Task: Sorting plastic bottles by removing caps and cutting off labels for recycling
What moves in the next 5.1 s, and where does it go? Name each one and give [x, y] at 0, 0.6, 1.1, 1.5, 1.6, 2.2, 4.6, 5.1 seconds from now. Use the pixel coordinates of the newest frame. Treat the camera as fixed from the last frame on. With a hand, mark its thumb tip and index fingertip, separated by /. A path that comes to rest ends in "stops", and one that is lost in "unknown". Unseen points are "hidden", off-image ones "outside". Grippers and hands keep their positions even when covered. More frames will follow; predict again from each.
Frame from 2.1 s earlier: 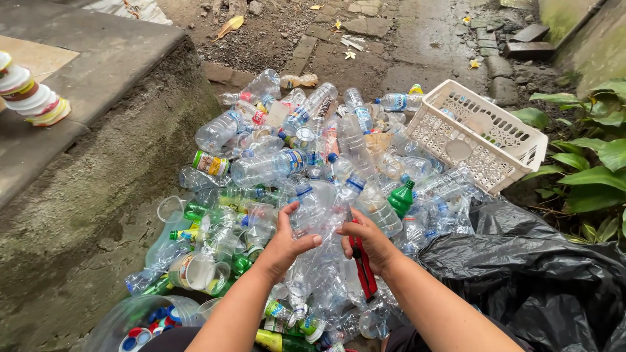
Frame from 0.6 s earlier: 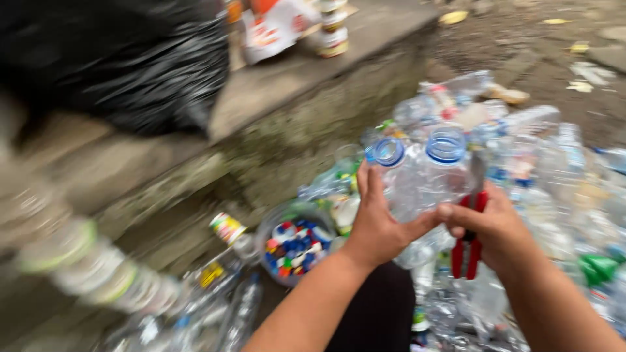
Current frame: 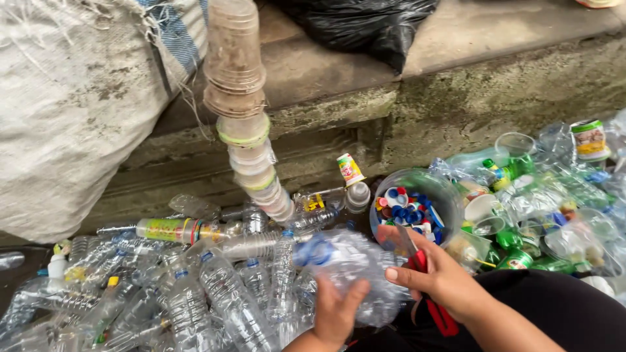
red-handled knife: [426, 284] [464, 283] outside [594, 298] [592, 300] [556, 285] outside [560, 345]
pair of clear uncapped bottles: [352, 274] [183, 255] hidden hidden hidden hidden hidden hidden
crumpled clear bottle: [538, 203] [538, 203] [538, 203] [538, 203] [538, 203] [555, 230] hidden hidden
left hand: [358, 282]/[330, 246] [203, 248]/[181, 263] [449, 227]/[453, 213] [508, 227]/[510, 195] [506, 224]/[504, 193] [531, 230]/[532, 234] [339, 236]/[340, 224] [501, 258]/[505, 254]
right hand: [391, 278]/[382, 232] [438, 246]/[424, 225] outside [586, 276]/[572, 268] [578, 282]/[566, 275] [571, 250]/[557, 252] [610, 267]/[610, 259] [534, 329]/[549, 334]

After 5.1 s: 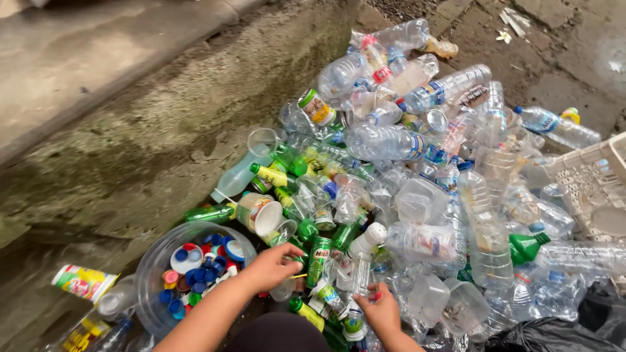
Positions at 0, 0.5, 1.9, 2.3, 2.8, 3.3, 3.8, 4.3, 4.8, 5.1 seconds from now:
red-handled knife: [377, 296] [380, 289] [387, 286] [388, 280] [440, 295] [412, 256] [394, 273] [390, 326] [437, 294] [391, 275]
bunch of crushed clear bottles: hidden hidden [368, 281] [352, 292] [323, 281] [323, 270] [338, 248] [321, 248] [307, 246] [322, 240]
clear square plastic tub: [464, 307] [464, 307] [464, 307] [464, 307] [465, 307] [457, 304] [451, 301] stops
left hand: [296, 269]/[300, 259] [317, 280]/[318, 273] [323, 283]/[329, 276] [341, 290]/[340, 262] [327, 269]/[324, 261] [325, 264]/[326, 254] [334, 267]/[331, 252] [319, 257]/[318, 250] [292, 239]/[303, 235] [283, 226]/[302, 224]
right hand: [356, 298]/[368, 290] [362, 265]/[363, 262] [389, 295]/[389, 281] [362, 269]/[367, 250] [423, 285]/[410, 264] [403, 272]/[401, 255] [369, 273]/[380, 261] [380, 341]/[384, 312] [418, 310]/[399, 266] [375, 287]/[364, 246]

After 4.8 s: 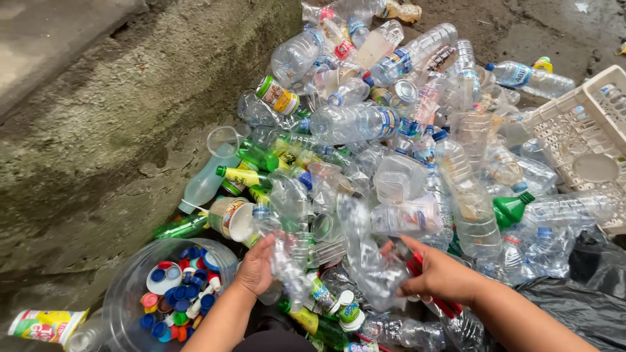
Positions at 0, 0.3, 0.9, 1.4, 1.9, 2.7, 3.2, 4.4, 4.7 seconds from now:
red-handled knife: [423, 274] [373, 263] [315, 252] outside outside [415, 266] hidden [446, 285] [444, 277]
bunch of crushed clear bottles: [287, 244] [296, 238] [115, 301] outside outside hidden hidden hidden hidden
left hand: [269, 240]/[281, 233] [252, 230]/[273, 225] [146, 340]/[135, 304] outside outside outside [441, 328]/[436, 296] [444, 271]/[384, 229] [425, 257]/[373, 215]
right hand: [405, 294]/[382, 251] [358, 278]/[342, 237] [284, 270]/[259, 226] outside outside [376, 269]/[367, 249] [425, 328]/[419, 318] [421, 287]/[416, 264] [412, 273]/[411, 255]

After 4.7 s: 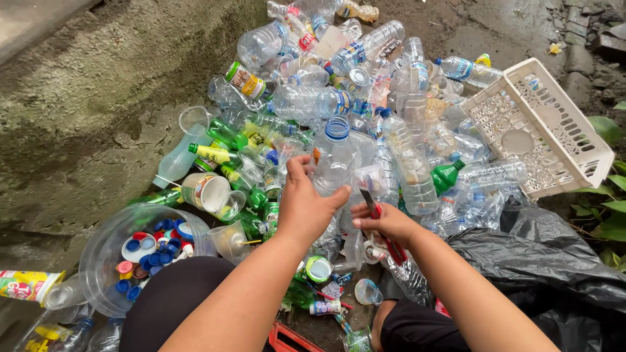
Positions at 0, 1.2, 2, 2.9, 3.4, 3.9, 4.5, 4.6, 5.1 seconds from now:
red-handled knife: [383, 230] [390, 192] [383, 218] [380, 225] [391, 232] [352, 232] [346, 229] [347, 234] [367, 235]
large unlabeled bottle with blue neck ring: [335, 171] [321, 159] [318, 152] [315, 149] [295, 136] [26, 327] outside outside hidden
large clear bottle with blue label: hidden [380, 182] [362, 180] [347, 216] stops
left hand: [347, 191]/[308, 162] [336, 182]/[294, 148] [334, 176]/[292, 142] [329, 174]/[289, 144] [320, 172]/[290, 153] [80, 338]/outside outside outside outside
right hand: [356, 227]/[358, 215] [376, 197]/[391, 191] [370, 230]/[387, 206] [368, 237]/[375, 232] [365, 212]/[358, 198] [323, 212]/[316, 205] [318, 216]/[315, 210] [322, 218]/[318, 212] [345, 220]/[343, 214]

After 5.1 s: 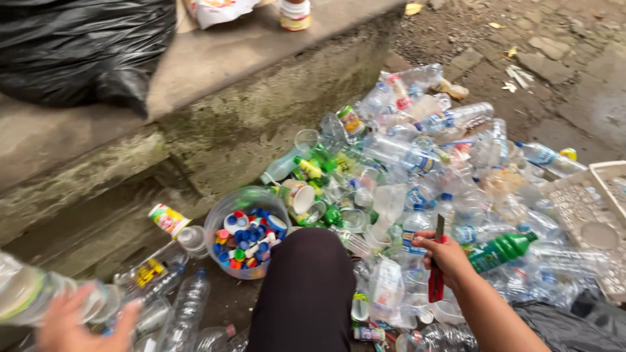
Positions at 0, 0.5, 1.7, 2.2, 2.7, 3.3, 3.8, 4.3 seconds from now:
red-handled knife: [437, 260] [409, 295] [417, 301] [423, 271] [417, 307] [491, 282] [517, 289] [525, 291]
large clear bottle with blue label: [416, 242] [416, 242] [416, 242] [420, 245] [406, 266] [465, 255] [462, 213] [478, 209]
blue bottle cap: [419, 207] [419, 207] [419, 207] [421, 208] [420, 221] [427, 198] [397, 170] [398, 167]
clear container with pale printed label: [386, 288] [387, 292] [392, 339] hidden hidden hidden hidden hidden
left hand: [132, 311]/[104, 284] [425, 193]/[421, 176] [410, 196]/[406, 184] [414, 199]/[410, 187] [413, 209]/[408, 197] [427, 212]/[421, 194] [396, 177]/[392, 163] [393, 168]/[391, 156]
right hand: [420, 241]/[418, 237] [398, 297]/[405, 298] [408, 302]/[410, 301] [402, 272]/[430, 263] [400, 279]/[404, 281] [457, 288]/[459, 256] [510, 246]/[502, 253] [530, 246]/[509, 249]

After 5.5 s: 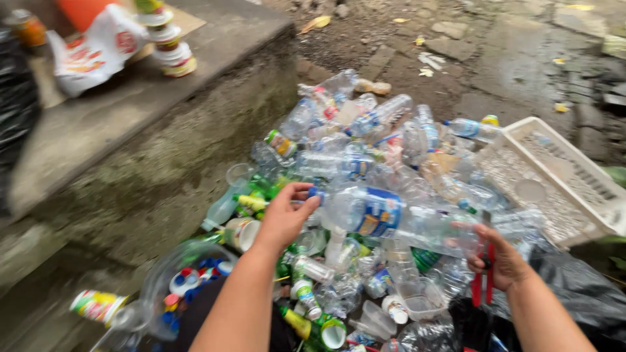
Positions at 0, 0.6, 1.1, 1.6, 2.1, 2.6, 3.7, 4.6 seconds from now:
red-handled knife: [484, 262] [467, 250] [450, 265] [446, 256] [424, 264] [425, 264] [427, 271] [422, 282]
large clear bottle with blue label: [393, 217] [364, 226] [362, 199] [364, 180] [410, 192] [412, 190] [403, 192] [394, 185]
blue bottle cap: [315, 194] [174, 264] hidden hidden hidden hidden hidden hidden
left hand: [318, 201]/[312, 189] [198, 267]/[192, 251] [332, 226]/[315, 203] [367, 208]/[340, 180] [394, 242]/[370, 205] [396, 243]/[371, 206] [393, 238]/[366, 195] [385, 228]/[358, 192]
right hand: [483, 229]/[457, 223] [459, 221]/[436, 219] [454, 219]/[423, 223] [455, 215]/[432, 221] [422, 229]/[410, 209] [424, 228]/[412, 209] [419, 233]/[408, 206] [408, 240]/[399, 212]

